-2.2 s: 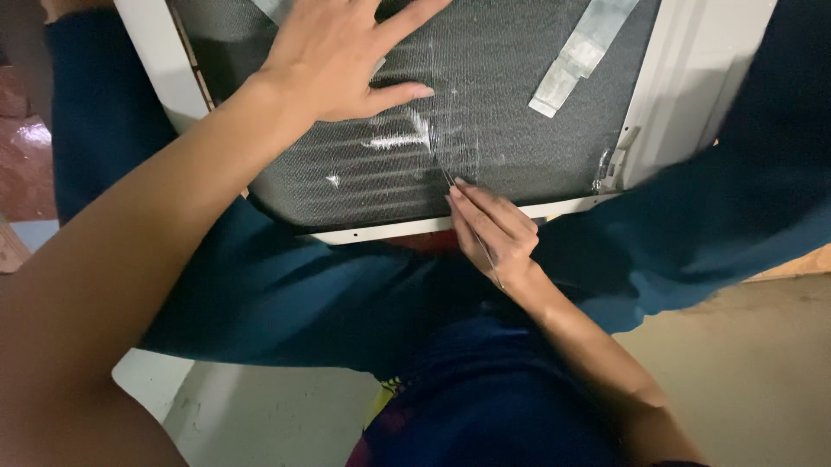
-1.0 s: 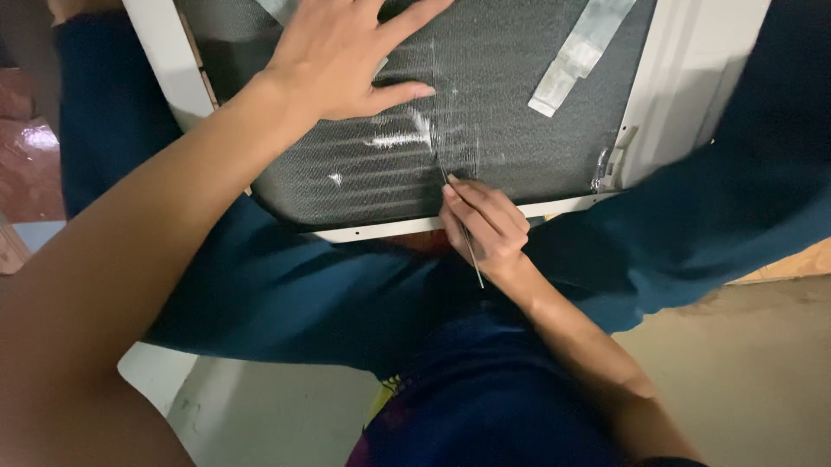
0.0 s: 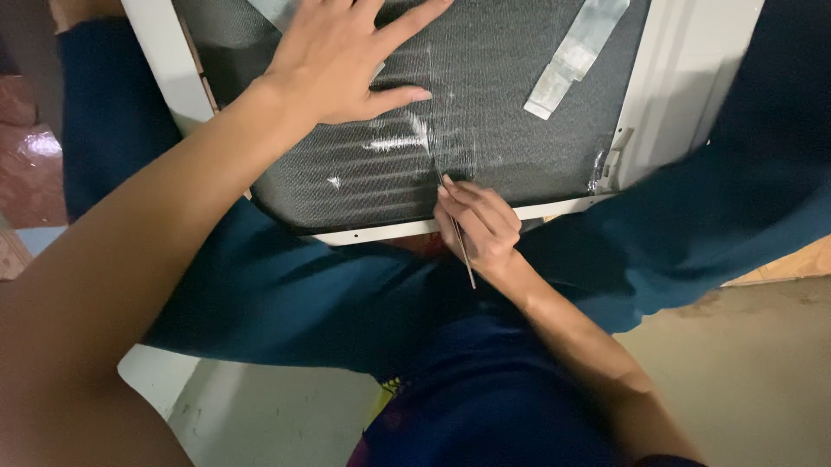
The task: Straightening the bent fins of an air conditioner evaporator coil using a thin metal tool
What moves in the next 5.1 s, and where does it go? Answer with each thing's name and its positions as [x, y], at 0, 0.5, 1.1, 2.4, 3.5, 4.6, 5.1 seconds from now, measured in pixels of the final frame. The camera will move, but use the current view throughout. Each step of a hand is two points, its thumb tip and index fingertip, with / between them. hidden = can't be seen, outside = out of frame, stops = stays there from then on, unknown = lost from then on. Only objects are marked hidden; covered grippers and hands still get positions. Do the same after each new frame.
thin metal tweezers: [453, 222] [454, 227] [453, 225] [481, 217] [483, 209] [518, 193] [534, 179]
left hand: [424, 81]/outside [424, 87]/outside [423, 90]/outside [421, 88]/outside [422, 88]/outside [458, 173]/[449, 174] [452, 146]/[443, 147]
right hand: [441, 193]/[444, 194] [437, 205]/[443, 201] [437, 206]/[442, 198] [453, 204]/[453, 189] [457, 201]/[459, 188] [473, 194]/[489, 178] [491, 184]/[504, 161]

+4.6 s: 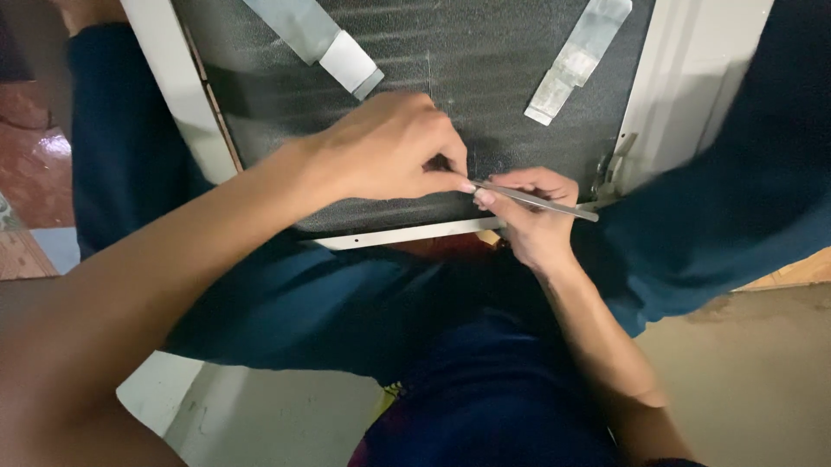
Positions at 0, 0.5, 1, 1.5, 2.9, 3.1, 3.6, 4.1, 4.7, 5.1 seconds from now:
thin metal tweezers: [527, 197] [543, 184] [524, 195] [498, 220] [482, 227] [479, 227] [458, 234] stops
left hand: [465, 178]/[457, 178] [460, 150]/[450, 151] [456, 144]/[442, 137] [416, 52]/[407, 42] [412, 46]/[407, 26] [414, 46]/[406, 26] [414, 47]/[408, 26] [416, 45]/[407, 25] stops
right hand: [482, 197]/[498, 181] [499, 188]/[513, 166] [491, 202]/[502, 187] [467, 213]/[477, 199] [460, 212]/[471, 202] [459, 209]/[469, 206] [447, 205]/[450, 207] [444, 204]/[453, 215] stops

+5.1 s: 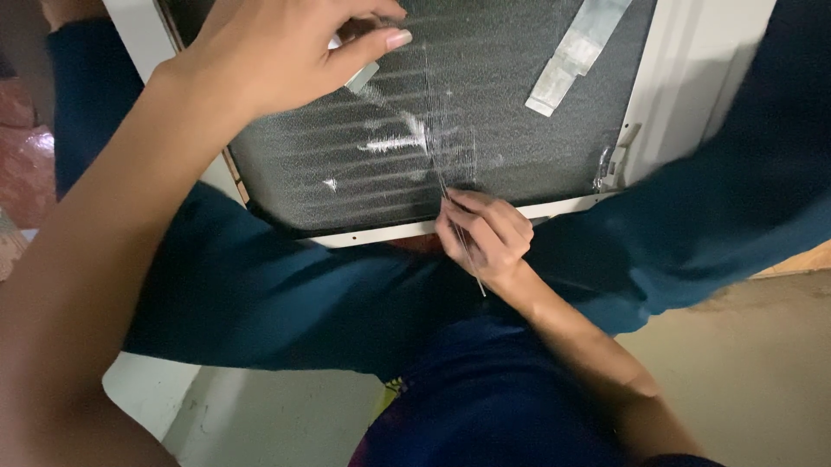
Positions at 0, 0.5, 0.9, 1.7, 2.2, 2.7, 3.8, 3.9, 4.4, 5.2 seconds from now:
left hand: [395, 32]/[385, 13] [390, 31]/[382, 13] [391, 31]/[380, 10] [390, 26]/[385, 6] [388, 21]/[382, 2] [388, 21]/[385, 2] [382, 23]/[377, 2] [382, 23]/[378, 3] [383, 21]/outside [380, 18]/outside

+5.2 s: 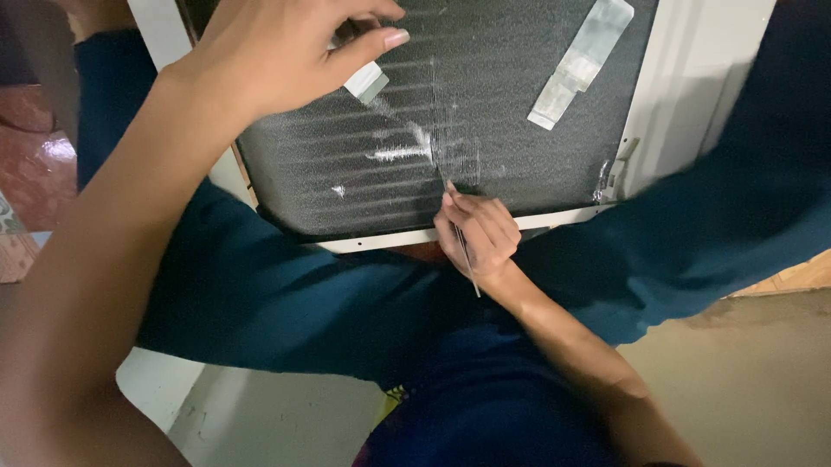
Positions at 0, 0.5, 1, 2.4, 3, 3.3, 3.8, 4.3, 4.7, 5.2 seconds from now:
left hand: [390, 32]/[381, 11] [389, 29]/[377, 3] [389, 28]/[378, 6] [386, 32]/[378, 9] [385, 31]/[375, 7] [383, 30]/[373, 6] [376, 24]/[360, 17] [375, 18]/[345, 21] stops

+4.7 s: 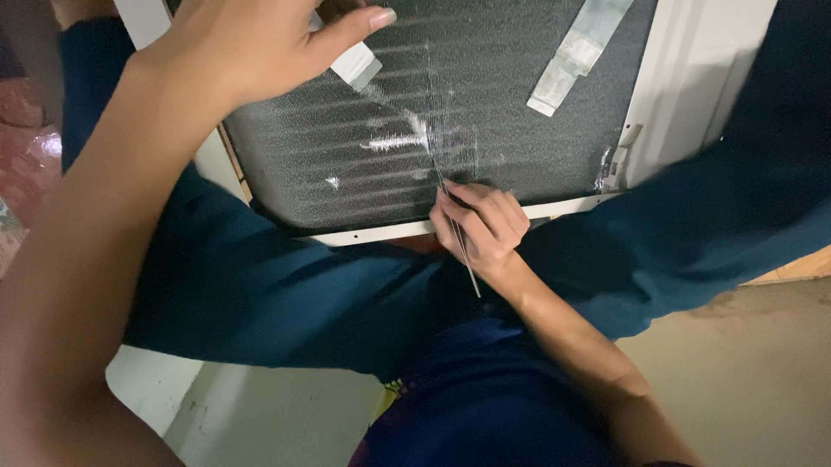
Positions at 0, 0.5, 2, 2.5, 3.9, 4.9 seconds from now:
left hand: [370, 11]/[343, 12] [372, 9]/[339, 9] [380, 26]/[372, 1] [377, 26]/[368, 2] stops

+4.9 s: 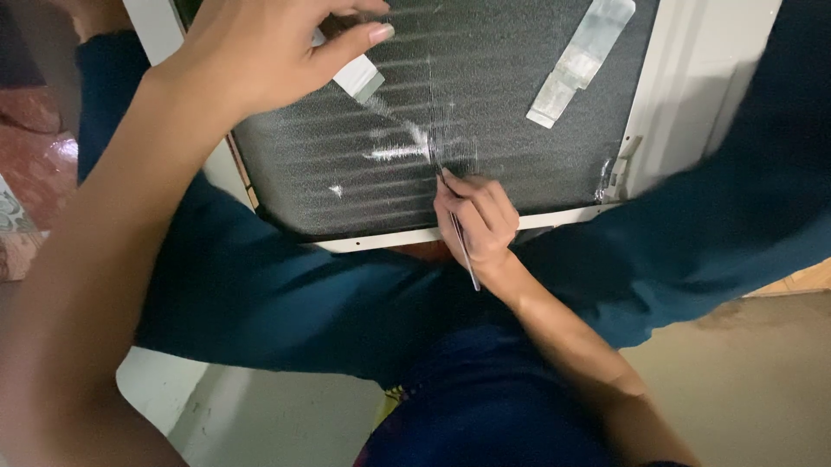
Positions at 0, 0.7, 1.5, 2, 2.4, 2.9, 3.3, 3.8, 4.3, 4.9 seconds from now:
right hand: [442, 181]/[446, 193] [435, 193]/[442, 199] [437, 200]/[445, 208] [433, 196]/[439, 199] [435, 193]/[445, 205] [432, 193]/[440, 203] [436, 181]/[440, 197] [434, 183]/[438, 193] [434, 183]/[443, 199] [437, 166]/[441, 180]

